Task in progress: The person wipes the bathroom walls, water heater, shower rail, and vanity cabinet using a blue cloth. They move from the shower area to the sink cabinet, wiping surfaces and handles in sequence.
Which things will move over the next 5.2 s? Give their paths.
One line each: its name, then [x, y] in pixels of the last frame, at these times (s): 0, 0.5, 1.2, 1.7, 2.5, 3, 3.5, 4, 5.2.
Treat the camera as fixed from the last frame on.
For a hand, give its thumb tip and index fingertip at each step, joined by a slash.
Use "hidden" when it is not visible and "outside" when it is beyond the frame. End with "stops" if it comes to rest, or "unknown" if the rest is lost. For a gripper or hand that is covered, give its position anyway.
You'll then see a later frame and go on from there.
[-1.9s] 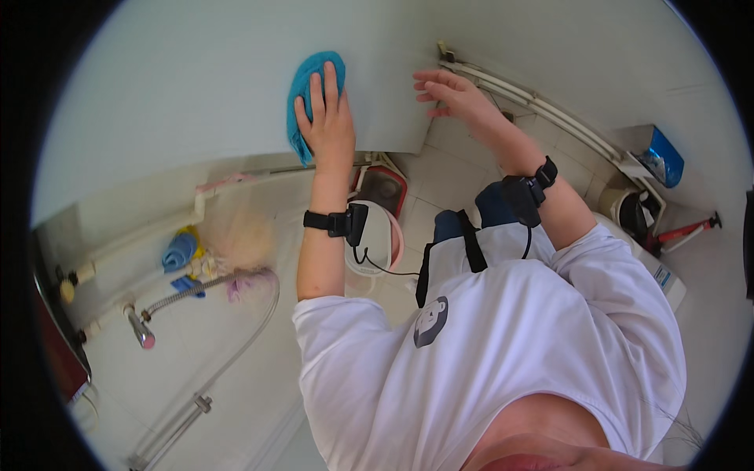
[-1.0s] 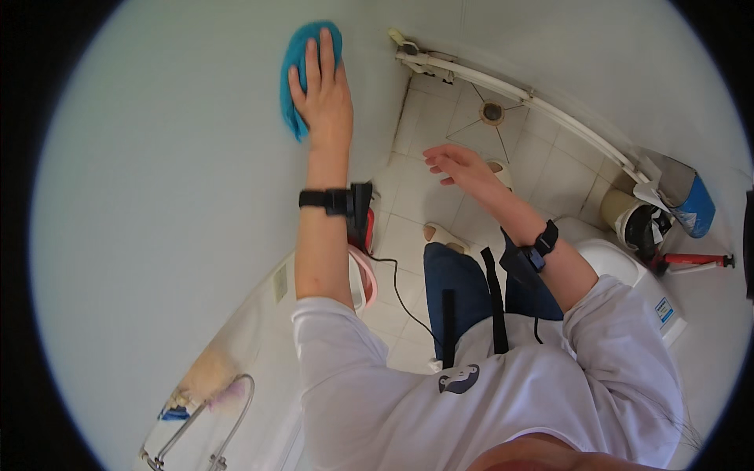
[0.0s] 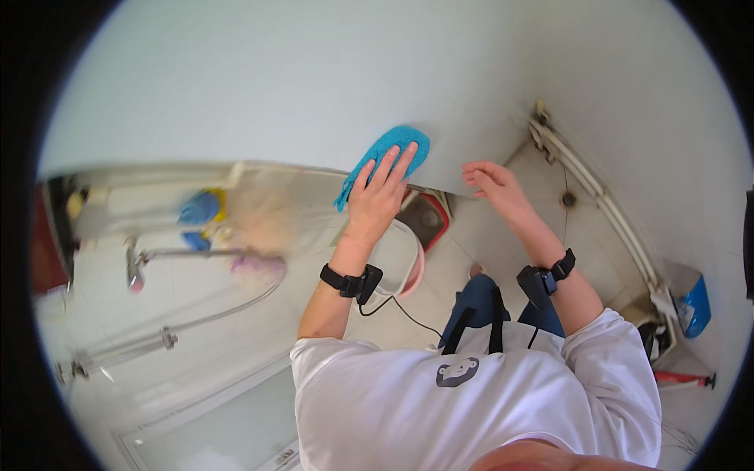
blue cleaning cloth: [386, 160] [244, 110] [96, 80] [92, 77] hidden hidden hidden hidden hidden
left hand: [402, 177]/[400, 176] [265, 119]/[225, 95] [122, 83]/[87, 69] [121, 82]/[92, 66] unknown
right hand: [473, 172]/[462, 167] [305, 169]/[272, 112] [166, 146]/[97, 124] [162, 127]/[106, 115] [176, 125]/[117, 106] unknown

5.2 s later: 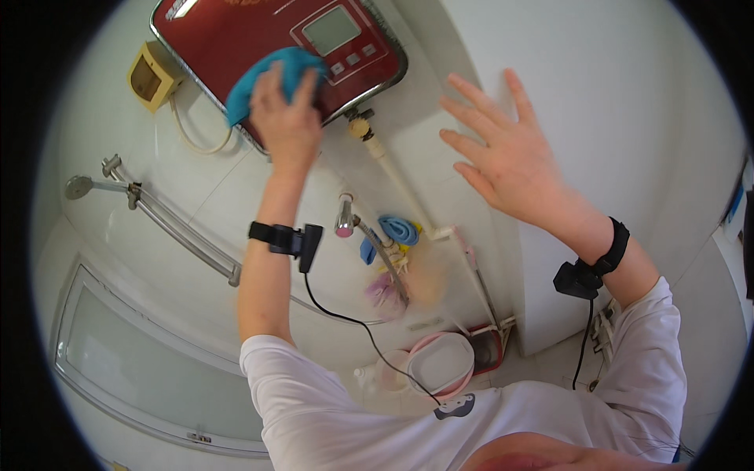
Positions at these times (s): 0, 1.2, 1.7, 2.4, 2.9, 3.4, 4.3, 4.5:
blue cleaning cloth: [275, 80] [266, 43] [284, 49] [241, 120] [243, 98] [213, 66] outside outside
left hand: [305, 105]/[316, 73] [298, 58]/[313, 28] [302, 75]/[326, 47] [246, 145]/[262, 116] [241, 131]/[256, 99] [228, 79]/[231, 45] outside outside
right hand: [462, 164]/[451, 139] [433, 158]/[430, 129] [420, 161]/[406, 127] [572, 338]/[553, 291] [247, 82]/[244, 67] [243, 21]/[248, 1] outside outside

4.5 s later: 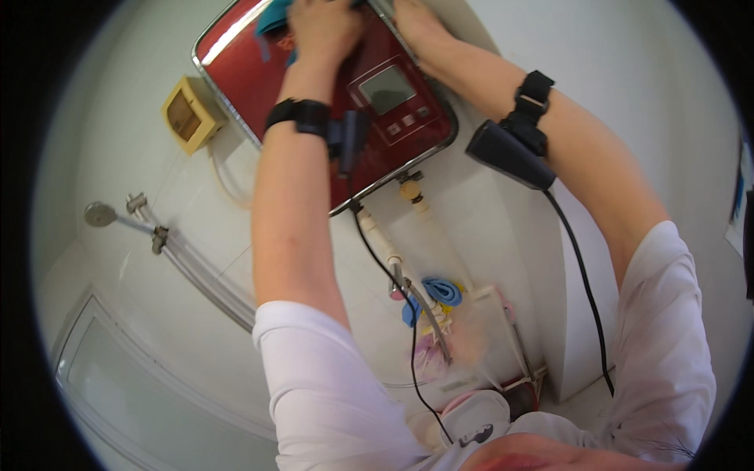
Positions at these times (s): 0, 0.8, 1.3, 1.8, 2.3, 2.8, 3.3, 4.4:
blue cleaning cloth: [278, 19] [280, 173] [342, 165] [312, 84] [387, 158] [298, 208] [297, 160] [265, 204]
left hand: [359, 6]/outside [289, 168]/[264, 149] [375, 187]/[386, 164] [371, 96]/[382, 68] [401, 192]/[424, 181] [305, 204]/[285, 183] [258, 128]/[244, 107] [290, 209]/[280, 188]
right hand: outside/[397, 5] [386, 15]/[396, 0] [388, 30]/[393, 17] [423, 32]/[405, 48] [395, 67]/[393, 55] [326, 184]/[306, 158] [340, 189]/[311, 161] [346, 191]/[314, 158]

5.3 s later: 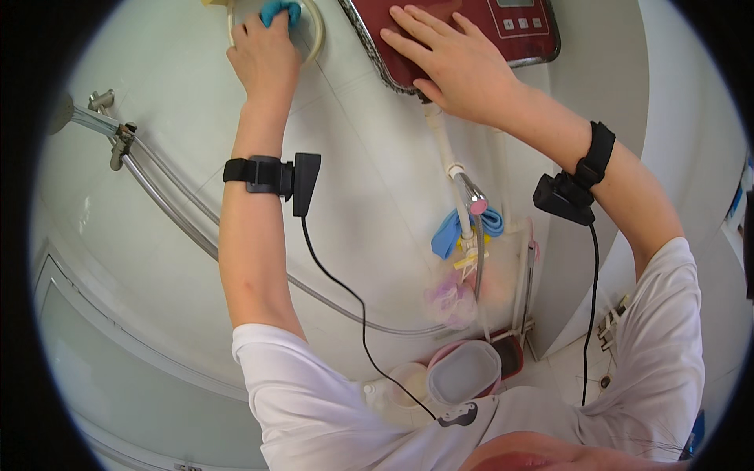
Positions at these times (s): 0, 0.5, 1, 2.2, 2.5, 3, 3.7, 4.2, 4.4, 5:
blue cleaning cloth: [279, 13] [369, 138] [381, 126] [190, 118] [245, 178] [190, 135] [261, 181] [120, 142] [136, 159] [221, 220]
left hand: [283, 39]/[289, 23] [382, 156]/[396, 143] [391, 147]/[412, 133] [211, 111]/[198, 89] [269, 183]/[253, 157] [213, 132]/[195, 112] [270, 206]/[265, 175] [137, 155]/[123, 136] [152, 168]/[146, 148] [238, 223]/[229, 206]
right hand: [425, 74]/[388, 30] [419, 76]/[393, 24] [414, 77]/[389, 25] [415, 77]/[398, 24] [324, 121]/[306, 82] [292, 135]/[280, 96] [290, 141]/[276, 99] [289, 145]/[276, 103] [286, 142]/[272, 103] [294, 138]/[282, 93]

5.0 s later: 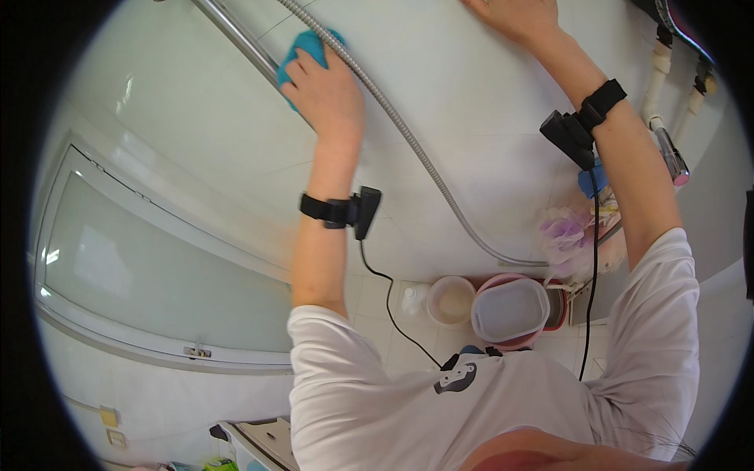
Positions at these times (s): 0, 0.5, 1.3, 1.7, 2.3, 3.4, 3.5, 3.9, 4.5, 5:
blue cleaning cloth: [309, 62] [392, 156] [245, 52] [350, 114] [323, 53] [355, 156] [348, 160] [272, 98] [294, 92] [317, 101]
left hand: [333, 69]/[326, 46] [405, 174]/[405, 152] [261, 76]/[253, 48] [360, 132]/[337, 102] [334, 51]/[297, 44] [368, 169]/[370, 152] [360, 173]/[360, 154] [299, 106]/[306, 88] [316, 104]/[322, 100] [335, 126]/[313, 92]
right hand: outside outside [375, 49]/[352, 9] [372, 53]/[350, 11] [363, 49]/[345, 13] [372, 55]/[349, 13] [373, 54]/[350, 13] [378, 53]/[355, 10] [386, 51]/[363, 7] [379, 55]/[355, 10]

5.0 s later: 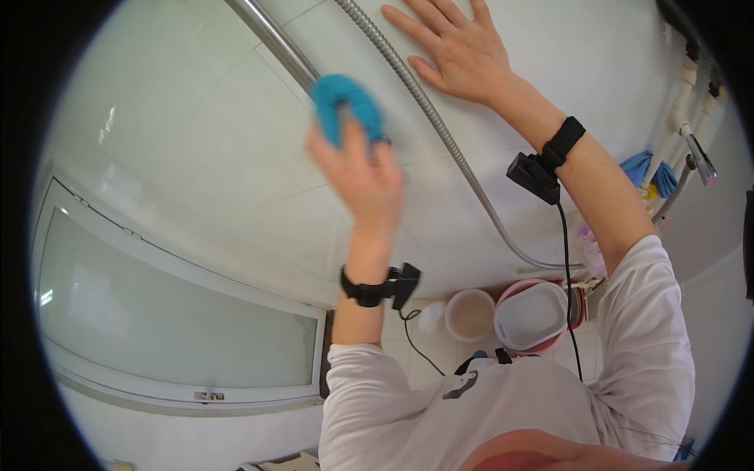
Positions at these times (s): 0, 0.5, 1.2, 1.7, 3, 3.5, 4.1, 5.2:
blue cleaning cloth: [346, 111] [347, 54] [374, 191] [256, 64] [329, 129] [244, 163] [212, 27] [379, 161]
left hand: [367, 141]/[342, 99] [388, 71]/[354, 40] [391, 200]/[391, 185] [280, 77]/[280, 47] [350, 150]/[343, 150] [262, 155]/[247, 148] [238, 21]/[221, 7] [401, 177]/[400, 172]
right hand: [412, 59]/[387, 5] [405, 60]/[382, 10] [412, 54]/[382, 11] [396, 40]/outside [346, 106]/[328, 90] [358, 106]/[349, 89] [379, 99]/[375, 96] [402, 187]/[395, 171]

